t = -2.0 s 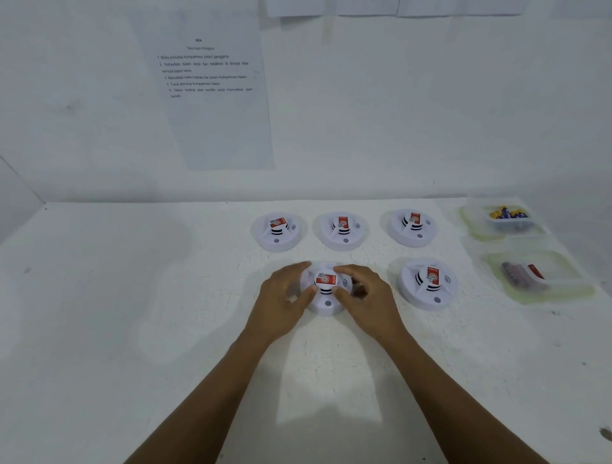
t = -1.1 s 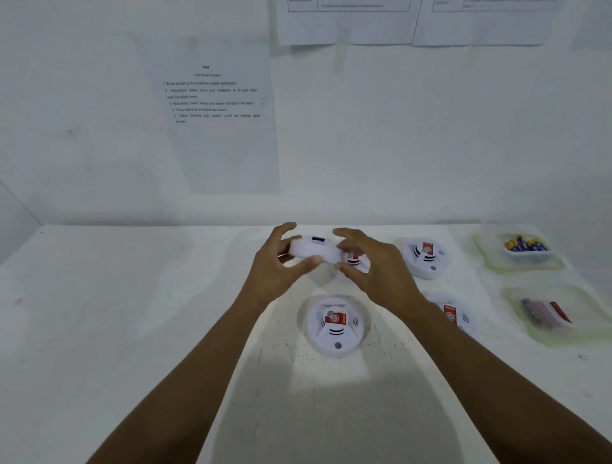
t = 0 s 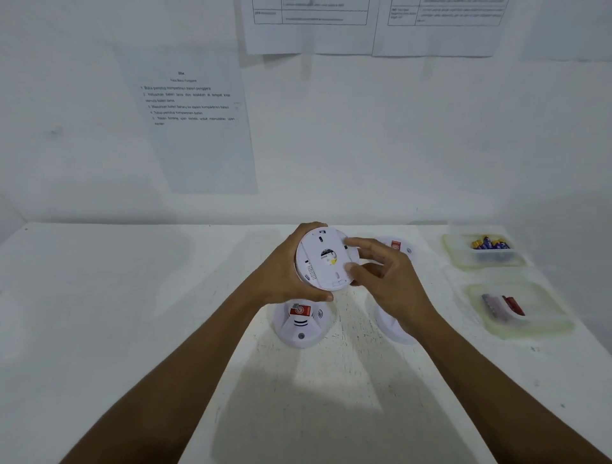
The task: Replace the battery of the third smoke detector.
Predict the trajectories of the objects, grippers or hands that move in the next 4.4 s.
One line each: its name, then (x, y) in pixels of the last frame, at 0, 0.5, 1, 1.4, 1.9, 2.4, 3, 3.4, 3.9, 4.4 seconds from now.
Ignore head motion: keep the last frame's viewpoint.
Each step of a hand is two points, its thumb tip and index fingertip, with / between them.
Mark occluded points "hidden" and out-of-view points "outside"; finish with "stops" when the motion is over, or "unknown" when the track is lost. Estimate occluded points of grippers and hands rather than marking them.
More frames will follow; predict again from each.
white round smoke detector: (326, 258) (306, 255) (267, 251) (205, 261) (204, 255) (342, 253) (484, 275) (513, 282) (539, 280) (526, 272)
white plastic cover plate: (328, 256) (311, 253) (278, 248) (257, 245) (269, 261) stops
black AA battery: hidden hidden hidden (204, 250) (203, 244) (336, 238) (476, 256) (503, 262) (519, 261) (548, 265)
black AA battery: hidden hidden hidden (208, 256) (208, 251) (337, 247) (473, 264) (501, 268) (524, 269) (505, 263)
left hand: (335, 293)/(328, 234) (321, 285)/(309, 231) (285, 282)/(276, 235) (226, 297)/(217, 240) (222, 290)/(214, 231) (351, 289)/(349, 223) (487, 304)/(474, 251) (505, 321)/(506, 247) (532, 318)/(527, 254) (517, 309)/(507, 244)
right hand: (346, 264)/(345, 241) (302, 266)/(314, 232) (265, 264)/(273, 225) (271, 237)/(262, 215) (271, 236)/(266, 227) (340, 247)/(345, 242) (468, 263)/(490, 259) (488, 265)/(513, 255) (502, 264)/(512, 250) (539, 251)/(534, 241)

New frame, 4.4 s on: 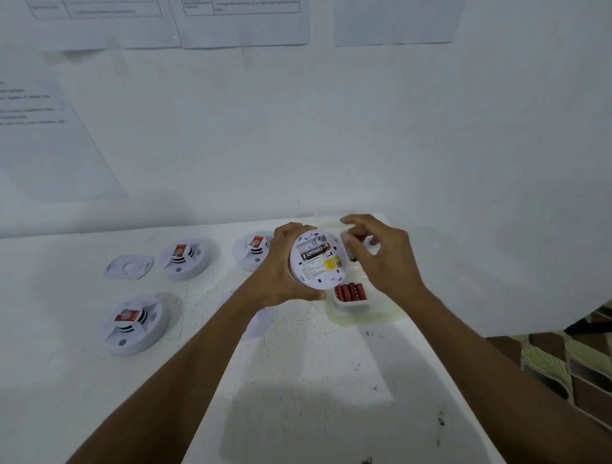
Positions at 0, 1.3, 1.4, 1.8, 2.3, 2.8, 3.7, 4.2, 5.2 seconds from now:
white round smoke detector: (318, 259) (330, 260) (330, 257) (332, 251) (326, 252) (314, 239) (309, 231) (317, 233) (320, 239)
black AA battery: (350, 251) hidden hidden hidden (369, 293) stops
black AA battery: (315, 252) (324, 253) (326, 251) (328, 244) (380, 280) (376, 292) stops
blue and yellow AA battery: hidden hidden hidden hidden hidden hidden (352, 234) (328, 213) (318, 232)
left hand: (328, 296)/(319, 232) (344, 288)/(332, 228) (344, 286)/(334, 227) (349, 276)/(338, 219) (337, 286)/(323, 222) (327, 273)/(315, 210) (320, 263)/(305, 208) (332, 262)/(315, 209) (332, 267)/(320, 215)
right hand: (345, 237)/(343, 227) (342, 250)/(337, 245) (344, 248)/(339, 243) (343, 235)/(347, 234) (376, 266)/(379, 267) (371, 231)/(370, 233) (344, 233)/(348, 230) (339, 203)/(342, 204) (327, 237)/(329, 229)

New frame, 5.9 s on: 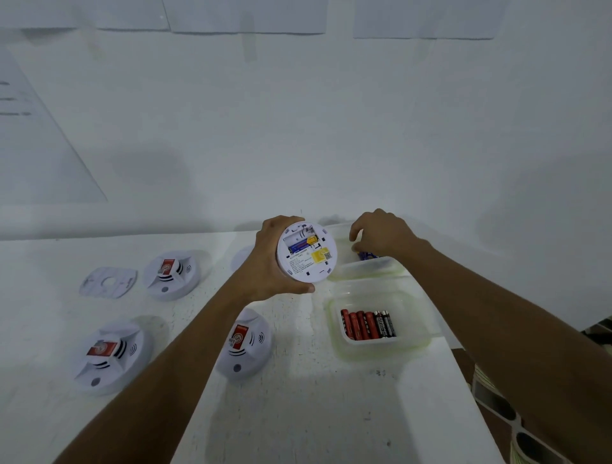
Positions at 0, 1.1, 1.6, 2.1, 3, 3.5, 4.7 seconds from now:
white round smoke detector: (307, 252) (323, 273) (317, 288) (311, 295) (55, 293) outside (99, 282)
white plastic cover plate: (108, 282) (108, 282) (108, 282) (108, 282) (102, 282) (98, 281) (119, 277)
blue and yellow AA battery: (303, 244) (318, 264) (313, 276) (308, 288) (52, 282) outside hidden
blue and yellow AA battery: (365, 254) (317, 254) (307, 273) (308, 274) (49, 272) outside hidden
left hand: (318, 289)/(305, 222) (337, 311)/(326, 244) (335, 326)/(325, 257) (324, 338)/(311, 259) (52, 342)/(59, 259) outside (108, 323)/(109, 254)
right hand: (355, 247)/(353, 239) (329, 252)/(325, 245) (299, 275)/(306, 267) (291, 277)/(319, 244) (103, 273)/(97, 269) (89, 300)/(94, 264) (114, 277)/(124, 262)

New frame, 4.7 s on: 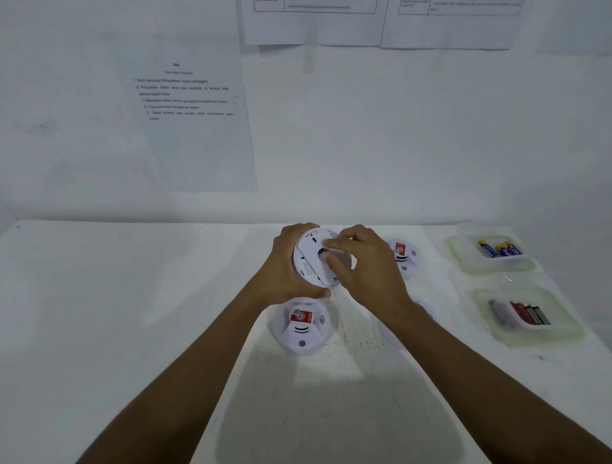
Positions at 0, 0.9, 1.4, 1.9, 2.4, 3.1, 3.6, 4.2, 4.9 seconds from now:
left hand: (337, 290)/(321, 234) (338, 285)/(320, 222) (339, 276)/(312, 220) (321, 256)/(317, 223) (321, 254)/(315, 225) (319, 257)/(313, 228) (316, 260)/(310, 230) (308, 256)/(309, 231) (298, 251)/(300, 228)
right hand: (326, 254)/(328, 242) (312, 248)/(326, 233) (310, 242)/(319, 227) (347, 234)/(349, 225) (330, 263)/(344, 229) (329, 266)/(343, 233) (327, 266)/(337, 235) (332, 258)/(332, 235) (324, 253)/(324, 231)

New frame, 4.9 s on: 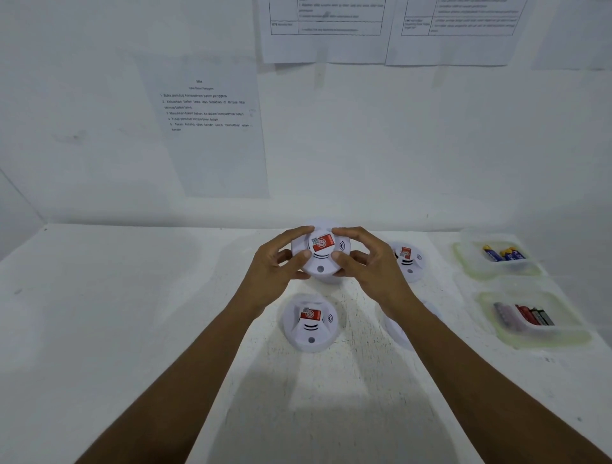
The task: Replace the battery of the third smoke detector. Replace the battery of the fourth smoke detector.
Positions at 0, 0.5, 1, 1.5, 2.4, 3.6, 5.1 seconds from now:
white round smoke detector: (320, 250) (314, 246) (304, 245) (293, 246) (278, 254) (262, 265) (262, 265)
white round smoke detector: hidden (325, 263) (325, 263) (325, 263) (325, 263) (332, 258) (367, 260)
left hand: (308, 250)/(311, 229) (302, 248)/(304, 226) (292, 246)/(294, 226) (282, 247)/(284, 227) (269, 260)/(267, 236) (325, 279)/(324, 248) (376, 292)/(364, 235)
right hand: (333, 252)/(333, 232) (325, 248)/(325, 230) (315, 247)/(315, 230) (303, 248)/(305, 230) (284, 260)/(287, 238) (352, 261)/(343, 249) (368, 259)/(372, 237)

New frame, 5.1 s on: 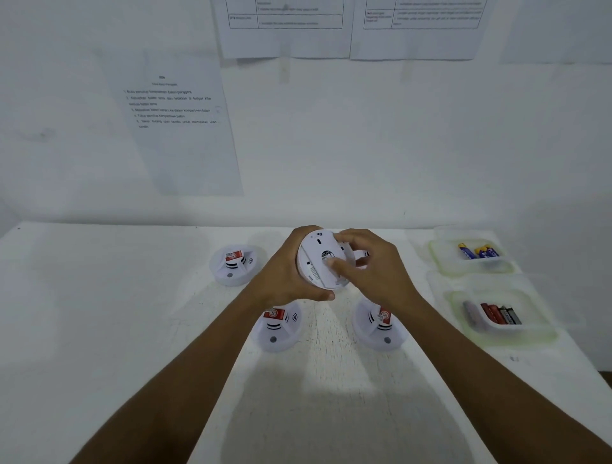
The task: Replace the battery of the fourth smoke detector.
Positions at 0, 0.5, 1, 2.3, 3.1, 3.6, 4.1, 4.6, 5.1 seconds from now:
white round smoke detector: (324, 259) (320, 254) (322, 251) (266, 246) (359, 262) (456, 276) (477, 277) (496, 280) (518, 285)
black AA battery: hidden hidden hidden (263, 235) (355, 246) (443, 257) (463, 258) (488, 260) (537, 313)
left hand: (335, 291)/(325, 233) (332, 284)/(318, 229) (332, 282)/(321, 226) (280, 281)/(267, 221) (365, 301)/(364, 231) (458, 318)/(451, 247) (479, 317)/(469, 248) (499, 318)/(485, 250) (500, 325)/(507, 250)
right hand: (328, 258)/(334, 236) (313, 262)/(326, 229) (314, 261)/(328, 227) (329, 250)/(314, 235) (352, 253)/(360, 244) (429, 265)/(452, 255) (451, 264)/(468, 249) (488, 257)/(480, 252) (523, 293)/(530, 298)

